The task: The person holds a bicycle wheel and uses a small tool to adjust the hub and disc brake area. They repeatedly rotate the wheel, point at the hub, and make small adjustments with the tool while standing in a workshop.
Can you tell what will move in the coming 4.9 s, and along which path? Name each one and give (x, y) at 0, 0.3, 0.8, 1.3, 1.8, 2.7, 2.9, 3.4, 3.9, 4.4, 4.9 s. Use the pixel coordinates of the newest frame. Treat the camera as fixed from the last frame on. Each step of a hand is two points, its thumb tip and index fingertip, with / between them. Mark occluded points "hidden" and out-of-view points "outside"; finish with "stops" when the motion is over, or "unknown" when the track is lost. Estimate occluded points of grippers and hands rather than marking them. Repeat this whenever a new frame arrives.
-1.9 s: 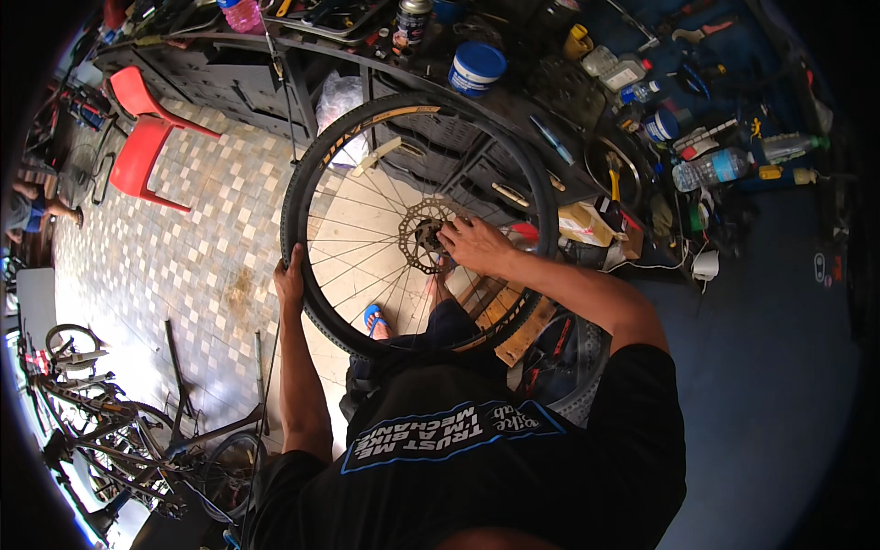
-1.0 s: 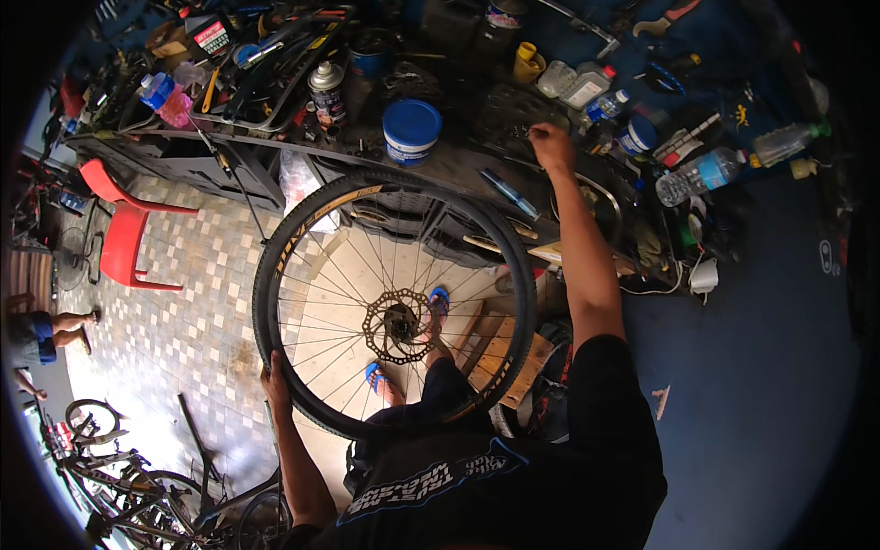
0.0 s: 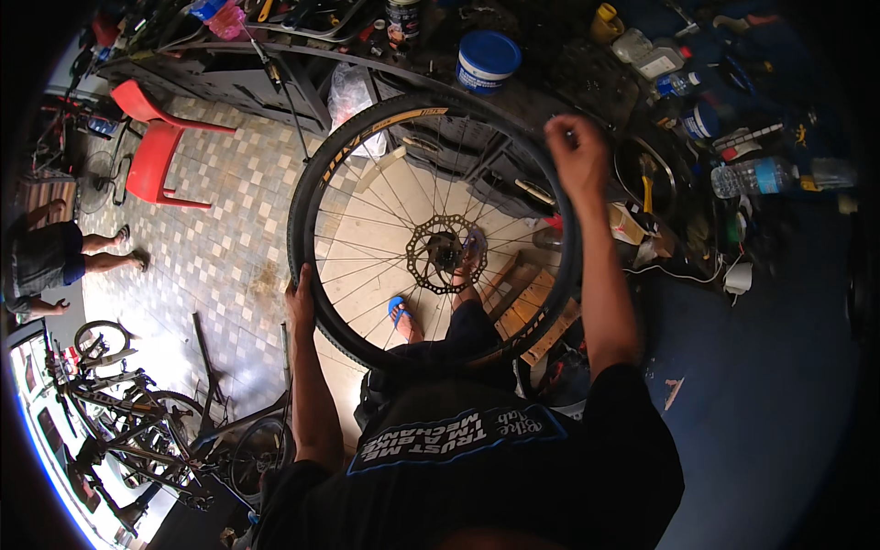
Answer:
right hand: (551, 129)/(553, 125) (455, 245)/(461, 239) (454, 248)/(461, 246) (455, 247)/(466, 243) (467, 233)/(480, 229) (599, 91)/(604, 92) (596, 90)/(602, 93) (598, 86)/(607, 85) (455, 246)/(460, 240) (452, 251)/(455, 243) (453, 242)/(458, 232)

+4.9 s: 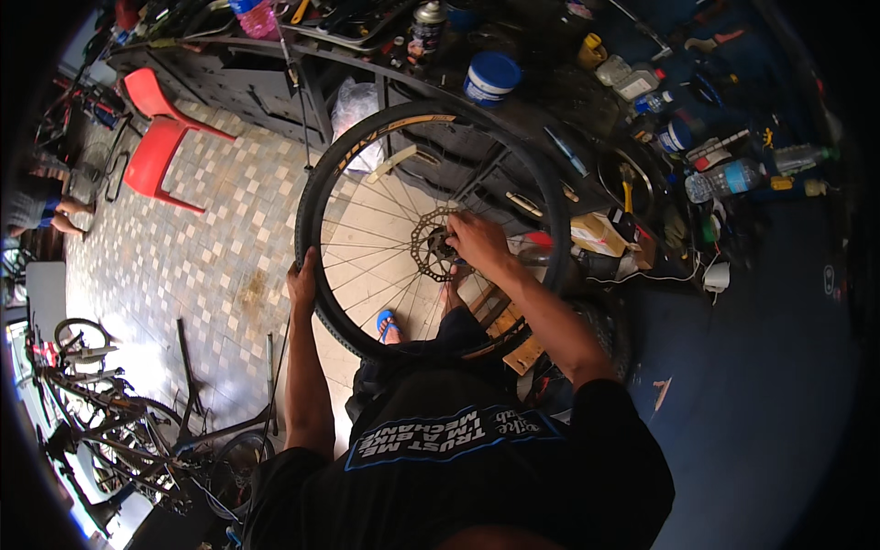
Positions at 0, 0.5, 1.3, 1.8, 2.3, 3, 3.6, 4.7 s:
slim blue and black hand tool: (567, 151) (563, 145) (500, 227) (481, 250) (472, 254) (466, 253) stops
right hand: (450, 238)/(455, 229) (560, 151)/(572, 142) (513, 244)/(515, 228) (499, 262)/(500, 253) (480, 258)/(495, 256) (478, 253)/(490, 252) (478, 252)/(489, 252) (480, 240)/(491, 234)

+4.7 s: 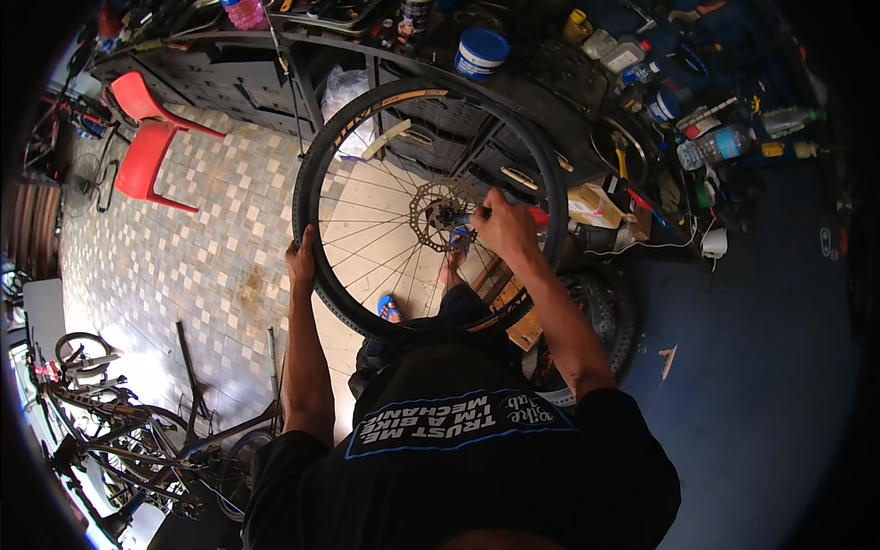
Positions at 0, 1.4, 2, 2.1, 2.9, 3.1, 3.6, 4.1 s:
slim blue and black hand tool: (466, 217) (464, 214) (465, 217) (465, 217) (551, 109) stops
right hand: (480, 209)/(490, 203) (475, 207)/(486, 202) (477, 214)/(487, 210) (479, 213)/(490, 210) (551, 114)/(558, 104) (543, 113)/(546, 97) (484, 221)/(445, 217) (481, 216)/(445, 212)

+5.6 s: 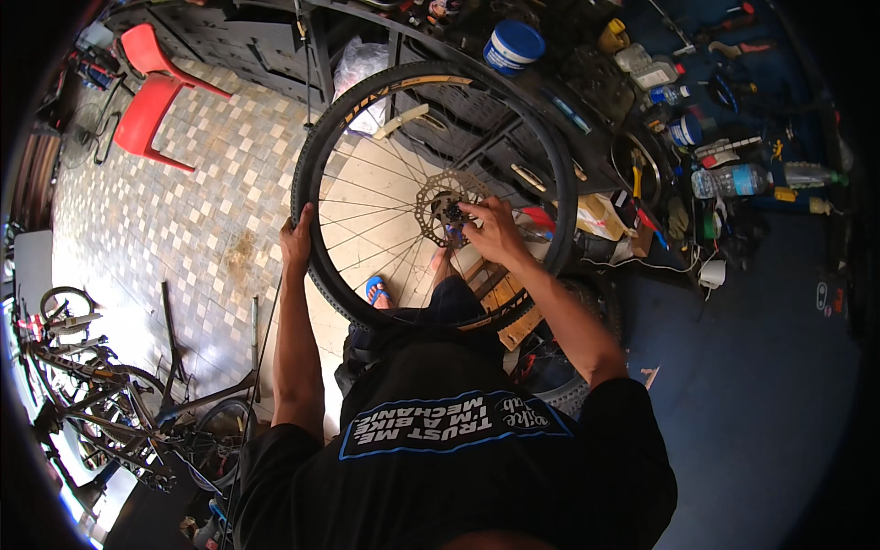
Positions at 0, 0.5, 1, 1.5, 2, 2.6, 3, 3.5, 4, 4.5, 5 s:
right hand: (466, 227)/(460, 206) (458, 237)/(453, 208) (468, 228)/(455, 213) (476, 229)/(458, 206) (476, 232)/(456, 211) (471, 229)/(458, 209) (466, 228)/(455, 206) (458, 236)/(449, 208) (482, 219)/(464, 205) (490, 219)/(458, 208) (450, 228)/(452, 213)

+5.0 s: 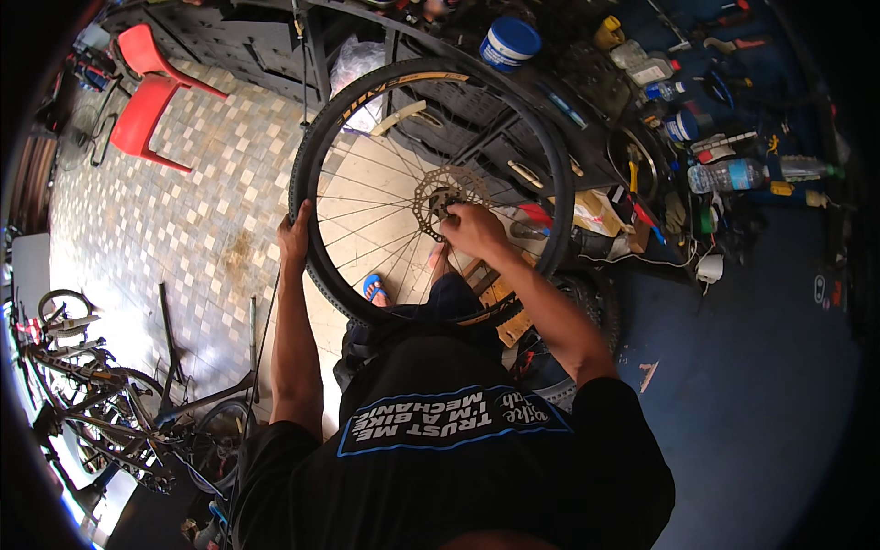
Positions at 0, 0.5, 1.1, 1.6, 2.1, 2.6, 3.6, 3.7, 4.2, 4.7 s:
right hand: (448, 224)/(449, 209) (477, 221)/(461, 202) (484, 204)/(460, 200) (485, 219)/(456, 206) (477, 215)/(455, 200) (461, 226)/(457, 202) (482, 211)/(462, 196) (482, 214)/(459, 199) (459, 231)/(456, 208) (470, 220)/(455, 201)

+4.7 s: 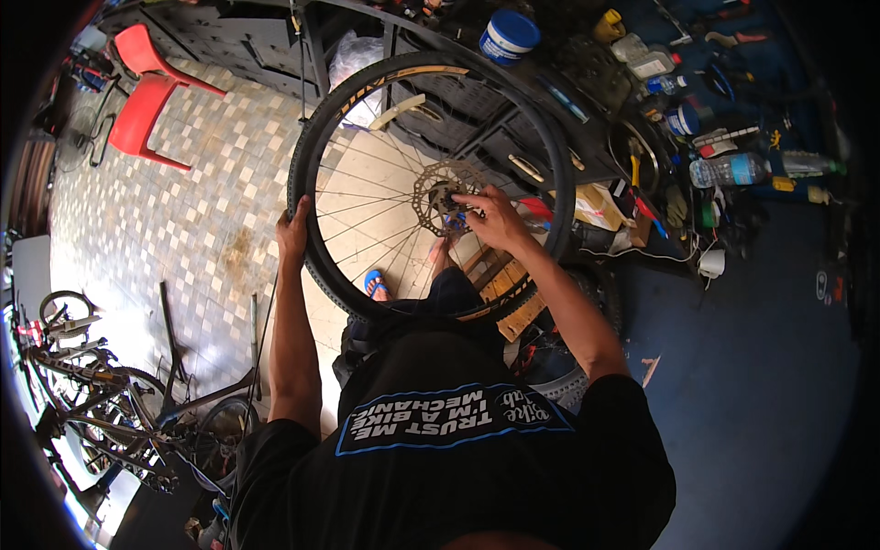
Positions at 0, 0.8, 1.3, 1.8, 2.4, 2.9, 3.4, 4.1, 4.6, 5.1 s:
left hand: (306, 195)/(303, 211) (306, 195)/(305, 210) (306, 195)/(303, 211) (306, 195)/(301, 211) (304, 196)/(300, 212) (303, 198)/(294, 212) (296, 200)/(292, 218) (284, 208)/(285, 227) (287, 204)/(291, 225) (289, 133)/(288, 150)
right hand: (470, 214)/(455, 195) (471, 217)/(454, 200) (480, 208)/(459, 199) (479, 212)/(457, 198) (478, 220)/(459, 201) (462, 227)/(452, 208) (522, 202)/(526, 177) (665, 213)/(669, 209) (674, 203)/(681, 220) (586, 189)/(569, 202)

